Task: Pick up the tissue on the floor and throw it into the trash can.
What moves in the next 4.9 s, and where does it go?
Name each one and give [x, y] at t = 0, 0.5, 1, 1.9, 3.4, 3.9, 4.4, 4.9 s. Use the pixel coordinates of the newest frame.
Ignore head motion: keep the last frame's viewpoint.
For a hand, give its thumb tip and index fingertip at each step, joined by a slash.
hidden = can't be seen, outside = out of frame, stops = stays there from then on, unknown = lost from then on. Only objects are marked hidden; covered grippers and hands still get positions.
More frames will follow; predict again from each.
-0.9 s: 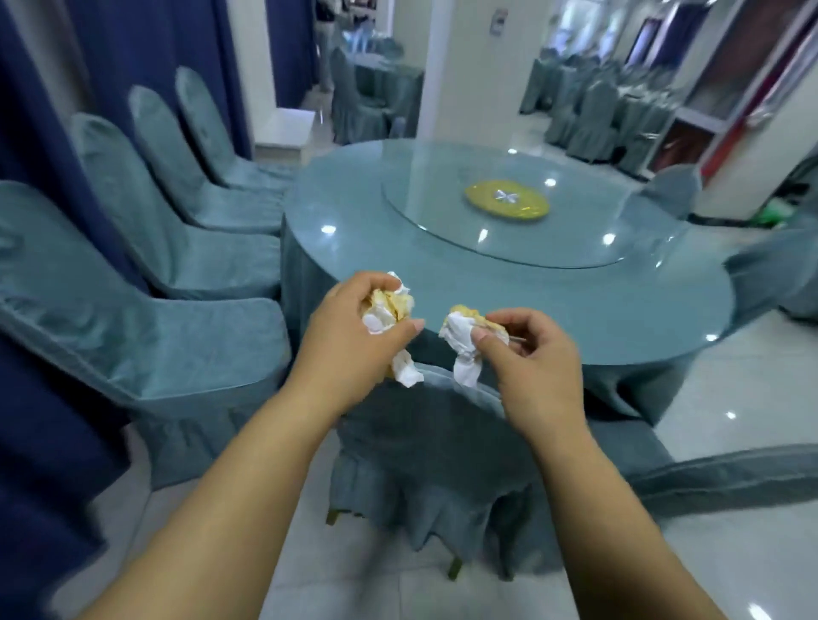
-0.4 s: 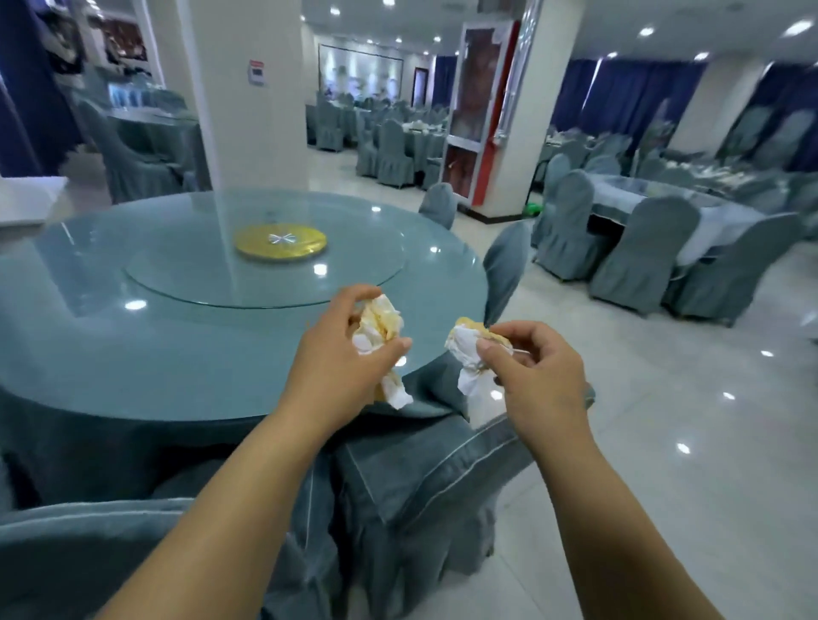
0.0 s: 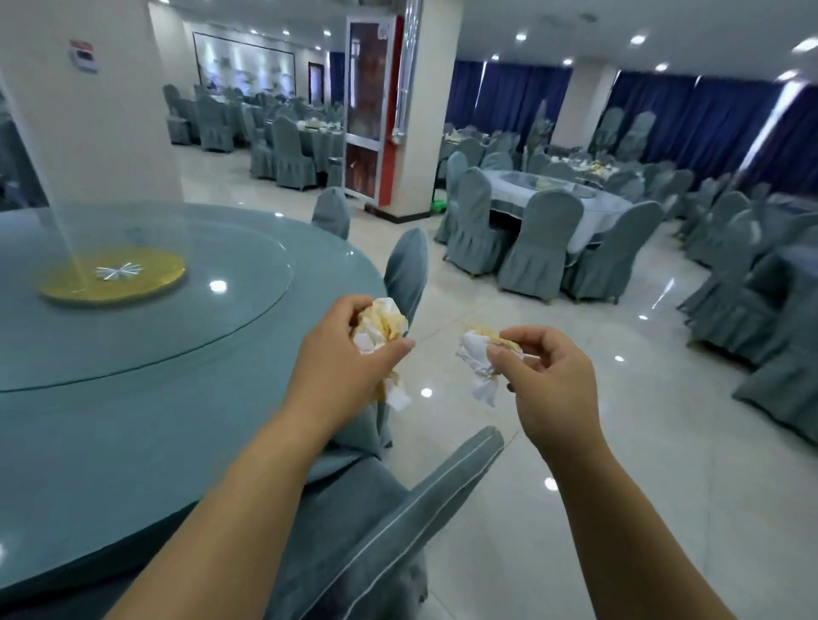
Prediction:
large crumpled stained tissue: [381, 332] [509, 273] [570, 241] [507, 189] [353, 139] [292, 132] [232, 125] [174, 131]
small crumpled stained tissue: [483, 357] [575, 288] [617, 252] [533, 194] [365, 138] [305, 130] [236, 127] [176, 126]
left hand: [411, 337]/[387, 306] [532, 274]/[514, 255] [583, 243]/[572, 229] [514, 189]/[506, 182] [356, 137]/[350, 134] [295, 131]/[289, 128] [233, 123]/[229, 120] [174, 128]/[168, 127]
right hand: [490, 344]/[500, 333] [581, 280]/[587, 278] [620, 246]/[625, 242] [534, 190]/[535, 187] [365, 136]/[365, 134] [304, 127]/[304, 126] [236, 125]/[235, 124] [174, 124]/[172, 122]

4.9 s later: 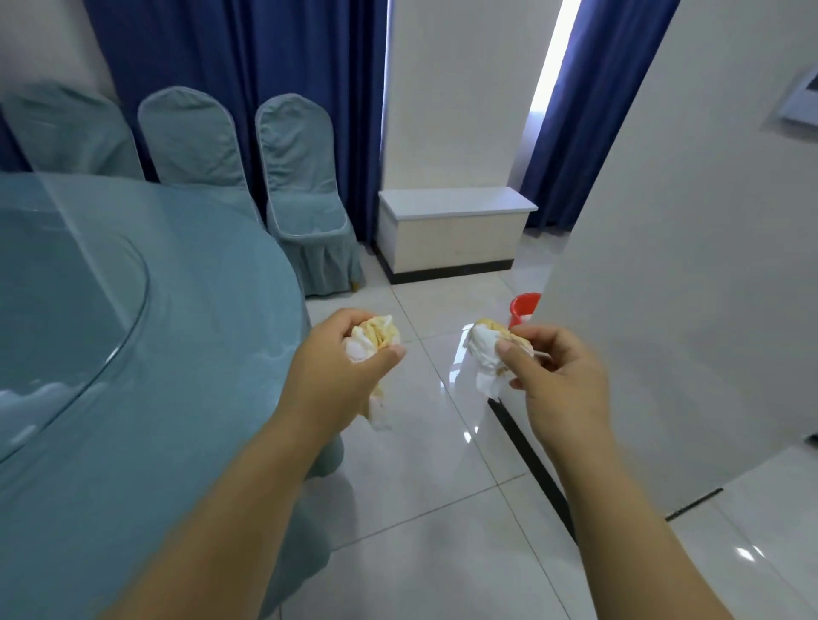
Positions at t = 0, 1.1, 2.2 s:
large crumpled stained tissue: [372, 343] [455, 189] [529, 211]
small crumpled stained tissue: [491, 350] [498, 191] [551, 221]
left hand: [400, 338]/[381, 318] [467, 184]/[457, 181] [535, 211]/[532, 208]
right hand: [500, 342]/[508, 330] [499, 188]/[503, 186] [551, 223]/[554, 219]

